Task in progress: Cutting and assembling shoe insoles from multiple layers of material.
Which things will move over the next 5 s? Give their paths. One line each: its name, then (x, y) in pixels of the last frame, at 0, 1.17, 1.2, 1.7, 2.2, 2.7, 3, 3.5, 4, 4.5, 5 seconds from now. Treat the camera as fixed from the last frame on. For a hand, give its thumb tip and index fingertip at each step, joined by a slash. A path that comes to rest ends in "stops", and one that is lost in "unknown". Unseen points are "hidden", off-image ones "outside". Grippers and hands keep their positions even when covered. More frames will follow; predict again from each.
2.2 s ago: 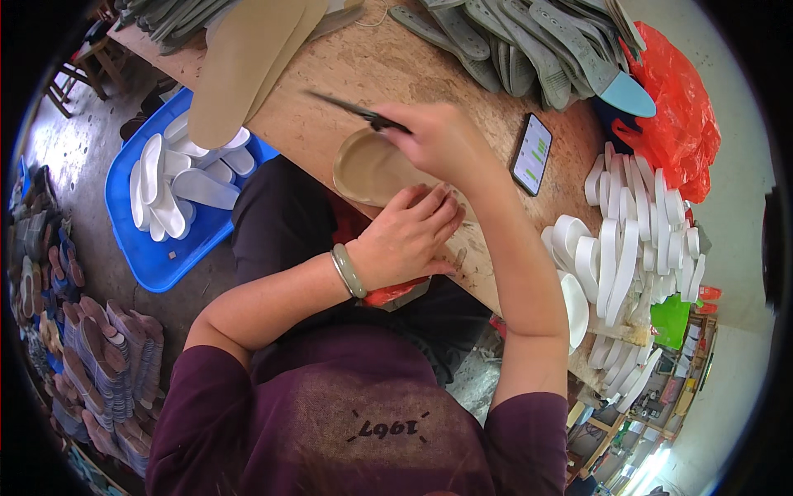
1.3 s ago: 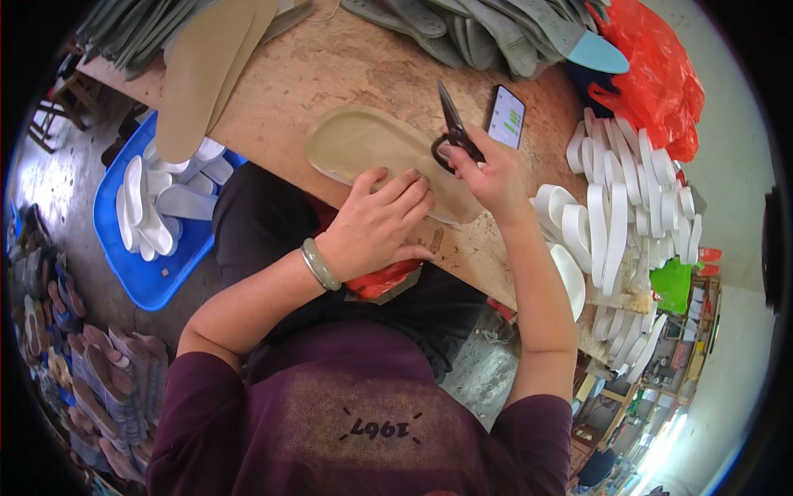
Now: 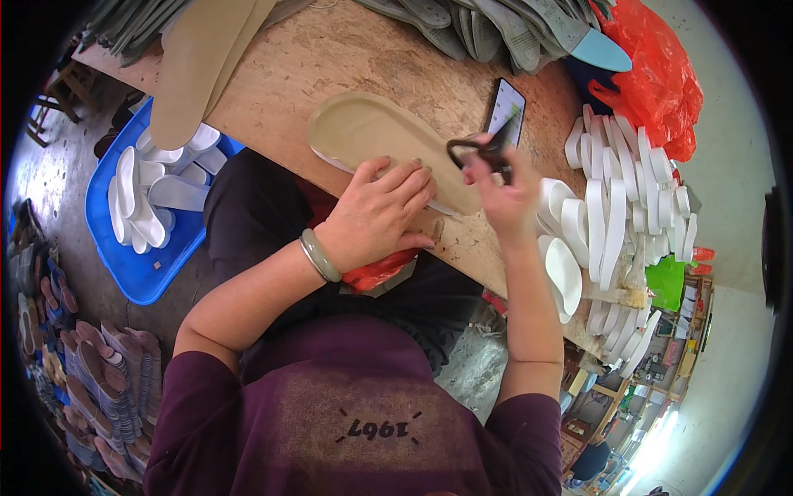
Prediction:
black-handled scissors: (491, 150) (456, 160) (458, 159) (550, 137) (470, 149) (556, 185) (537, 172) (470, 184) (524, 187) (552, 172) (463, 203)
tan insole with white base: (393, 153) (393, 158) (394, 157) (403, 162) (404, 184) (415, 200) (441, 203) (424, 216) (426, 214) (428, 212) (399, 163)
left hand: (429, 241)/(432, 186) (428, 243)/(433, 188) (428, 242)/(433, 188) (439, 243)/(442, 190) (452, 255)/(460, 201) (406, 177)/(414, 140) (449, 239)/(461, 195) (453, 266)/(466, 216) unknown
right hand: (466, 154)/(468, 139) (462, 169)/(462, 148) (458, 172)/(455, 153) (539, 142)/(545, 116) (467, 161)/(467, 139) (546, 180)/(565, 156) (523, 162)/(535, 140) (473, 191)/(473, 166) (496, 183)/(499, 163) (532, 159)/(538, 147) (472, 195)/(454, 180)

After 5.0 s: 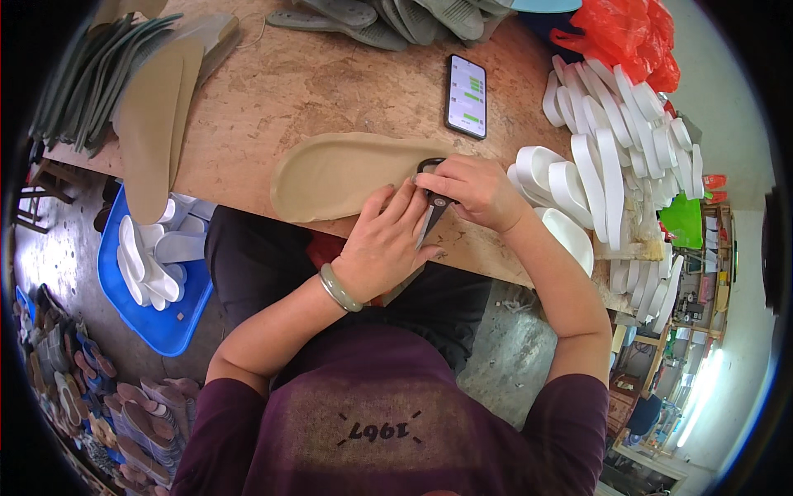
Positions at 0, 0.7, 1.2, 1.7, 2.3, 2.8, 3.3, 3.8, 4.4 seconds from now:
black-handled scissors: (435, 202) (435, 182) (518, 172) (502, 139) (529, 93) (398, 113) stops
tan insole with white base: (364, 177) (363, 180) (369, 172) (415, 194) (428, 193) (420, 195) stops
black smartphone: (466, 95) (466, 95) (466, 95) (466, 95) (466, 95) (466, 95) (465, 98) (473, 53) (451, 50)
left hand: (436, 254)/(428, 199) (436, 252)/(430, 195) (381, 139)/(379, 109) (410, 250)/(436, 192) (429, 256)/(441, 207) (423, 258)/(439, 210) stops
right hand: (448, 189)/(422, 180) (424, 185)/(403, 174) (511, 158)/(517, 146) (483, 133)/(490, 105) (513, 97)/(517, 81) (409, 123)/(406, 108) (448, 99)/(489, 75) (445, 60)/(509, 41) (459, 93)/(479, 72)

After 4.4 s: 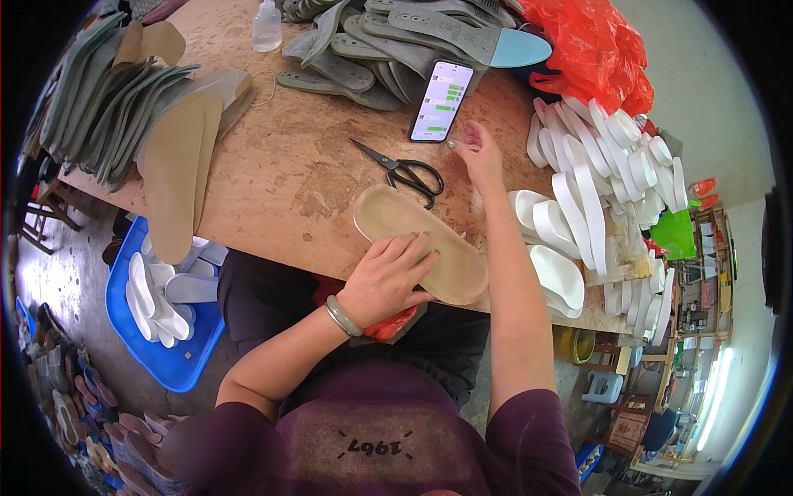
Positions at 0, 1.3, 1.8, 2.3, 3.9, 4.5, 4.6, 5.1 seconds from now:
black-handled scissors: (399, 170) (399, 170) (399, 170) (399, 170) (431, 180) (381, 177) (380, 172) (378, 186)
tan insole with white base: (421, 244) (421, 244) (419, 245) (421, 244) (405, 257) stops
left hand: (426, 296)/(437, 257) (419, 296)/(435, 257) (421, 295)/(434, 257) (422, 296)/(435, 258) (401, 310)/(416, 273) (396, 284)/(410, 266) stops
right hand: (450, 143)/(467, 121) (432, 123)/(444, 103) (421, 139)/(439, 112) (429, 131)/(439, 109) (447, 201)/(437, 163) (387, 178)/(381, 147) (378, 180)/(375, 150) (382, 193)/(376, 167)

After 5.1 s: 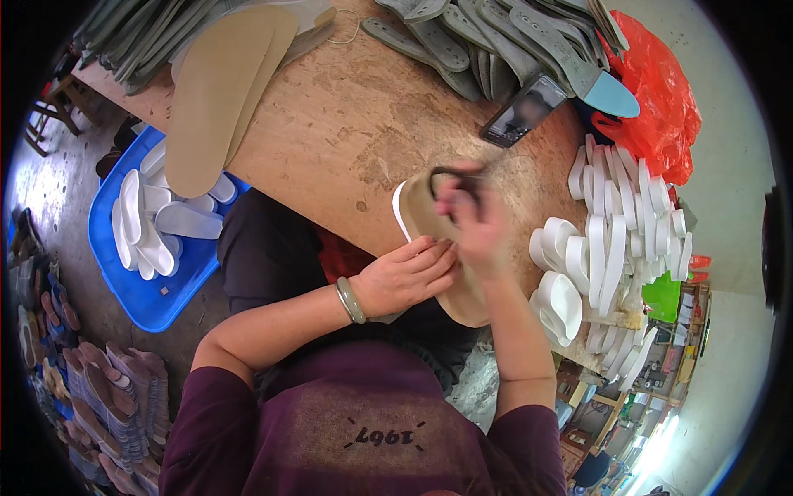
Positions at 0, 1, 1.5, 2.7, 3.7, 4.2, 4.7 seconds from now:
black-handled scissors: (470, 182) (493, 196) (497, 172) (422, 225) (528, 256) (512, 269) (535, 273)
tan insole with white base: (444, 248) (445, 246) (444, 245) (444, 252) (441, 244) (436, 244) (432, 207)
left hand: (431, 278)/(451, 265) (429, 275)/(451, 260) (431, 274)/(453, 261) (427, 279)/(454, 266) (413, 179)/(408, 161) (419, 181)/(413, 166) (404, 209)/(403, 173)
right hand: (455, 186)/(455, 156) (470, 202)/(476, 180) (475, 172)/(483, 156) (431, 218)/(416, 202) (525, 261)/(531, 245) (505, 283)/(514, 258) (531, 283)/(538, 257)

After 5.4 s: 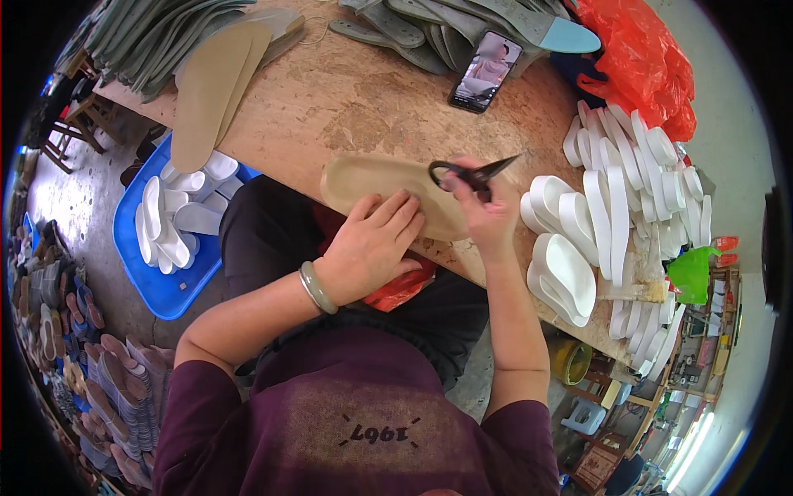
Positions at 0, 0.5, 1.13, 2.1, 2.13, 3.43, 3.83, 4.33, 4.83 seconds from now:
black-handled scissors: (473, 177) (521, 184) (540, 170) (534, 198) (531, 192) (516, 207) (501, 197) (443, 213) (447, 215)
tan insole with white base: (401, 196) (406, 198) (408, 195) (429, 220) (431, 217) (359, 206) (361, 205) (360, 214) (359, 218)
left hand: (410, 262)/(419, 214) (424, 263)/(430, 221) (431, 265)/(439, 222) (429, 237)/(435, 202) (441, 247)/(452, 209) (406, 258)/(416, 215) (423, 245)/(424, 208) (416, 247)/(424, 219) (418, 247)/(426, 216)
right hand: (451, 181)/(456, 159) (493, 185)/(494, 168) (520, 160)/(523, 148) (517, 205)/(535, 175) (514, 202)/(532, 171) (508, 217)/(511, 192) (483, 198)/(485, 185) (432, 210)/(418, 191) (428, 210)/(418, 189)

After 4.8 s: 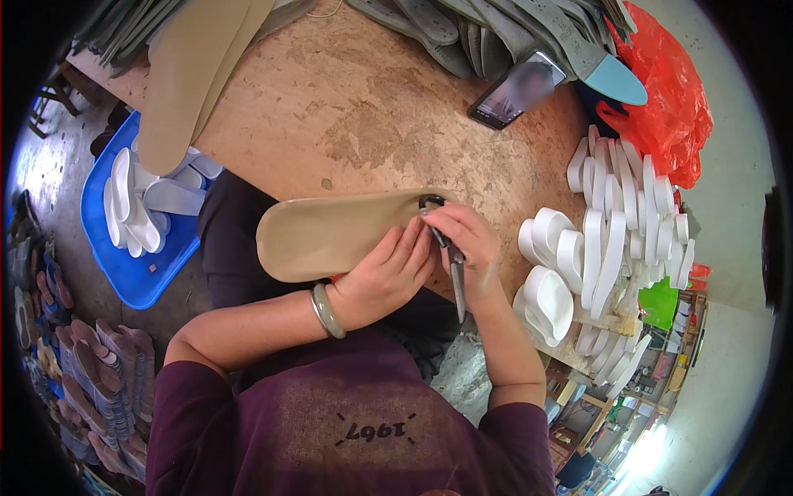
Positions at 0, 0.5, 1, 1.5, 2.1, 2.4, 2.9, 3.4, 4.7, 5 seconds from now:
black-handled scissors: (451, 249) (460, 247) (463, 225) (469, 221) (448, 201) (493, 164) (464, 210) (527, 177) (482, 175) (482, 175)
tan insole with white base: (353, 234) (356, 233) (357, 236) (358, 234) (355, 234) (358, 224) (360, 223) (360, 221) (365, 217) (366, 209)
left hand: (413, 272)/(425, 242) (413, 271)/(429, 240) (414, 271)/(428, 242) (411, 273)/(428, 240) (412, 273)/(430, 241) (409, 265)/(427, 233) (413, 267)/(430, 235) (413, 269)/(431, 236) (415, 186)/(411, 179) (418, 183)/(412, 176)
right hand: (430, 238)/(425, 218) (445, 238)/(430, 222) (444, 226)/(427, 205) (443, 223)/(431, 208) (434, 204)/(420, 189) (460, 171)/(453, 157) (450, 211)/(440, 195) (499, 176)/(503, 156) (444, 184)/(451, 163) (443, 197)/(444, 167)

